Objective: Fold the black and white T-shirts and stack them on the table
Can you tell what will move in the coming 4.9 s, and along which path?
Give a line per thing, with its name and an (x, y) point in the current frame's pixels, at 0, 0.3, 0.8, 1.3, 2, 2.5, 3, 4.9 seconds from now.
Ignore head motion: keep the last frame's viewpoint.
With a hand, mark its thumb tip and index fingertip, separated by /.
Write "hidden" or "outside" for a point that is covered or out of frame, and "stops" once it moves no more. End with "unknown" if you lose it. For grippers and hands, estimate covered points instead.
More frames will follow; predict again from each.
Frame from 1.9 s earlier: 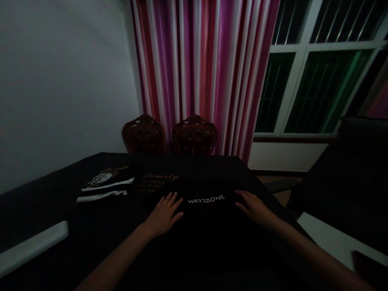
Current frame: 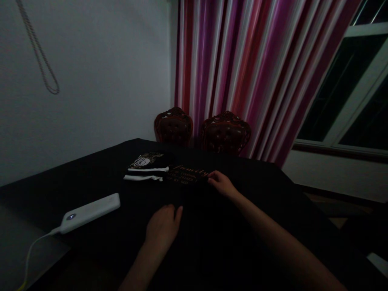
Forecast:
black WE11DONE T-shirt: (209, 226) (216, 220) (224, 210) (237, 219) (231, 231) (232, 250) (232, 238) (343, 263)
black T-shirt with gold and white print: (147, 162) (147, 162) (147, 162) (147, 162) (147, 162) (147, 162) (147, 162) (205, 229)
left hand: (181, 208)/(176, 217) (189, 186)/(181, 184) (202, 174)/(201, 176) (229, 223)/(232, 207) (218, 253)/(225, 230) outside (211, 217)/(201, 228) (209, 268)/(205, 278)
right hand: (208, 181)/(207, 178) (202, 216)/(208, 196) (194, 243)/(194, 221) (228, 190)/(223, 192) (244, 256)/(232, 228) outside (248, 233)/(257, 239) unknown

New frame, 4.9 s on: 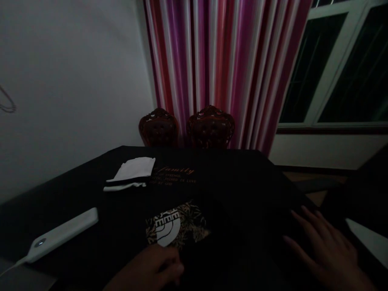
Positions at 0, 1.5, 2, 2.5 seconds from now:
black T-shirt with gold and white print: (185, 228) outside (229, 179) (209, 178)

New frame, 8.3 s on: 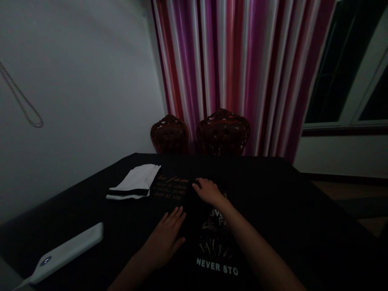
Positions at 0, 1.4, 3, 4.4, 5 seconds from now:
black T-shirt with gold and white print: (209, 241) outside hidden outside hidden
left hand: (182, 239)/(188, 216) outside unknown
right hand: (193, 184)/(195, 180) outside outside/(287, 277) outside unknown

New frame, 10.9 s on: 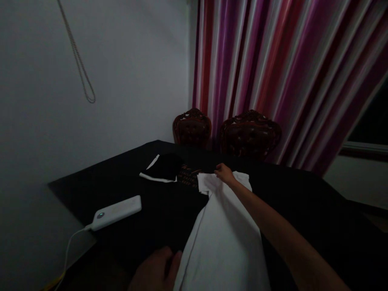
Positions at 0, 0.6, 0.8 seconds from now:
white T-shirt with round blue logo: (223, 234) (221, 221) (222, 223)
left hand: (179, 256)/(174, 275) (205, 184)/(200, 183) unknown
right hand: (214, 170)/(215, 169) (221, 195)/(227, 184) (221, 195)/(228, 185)

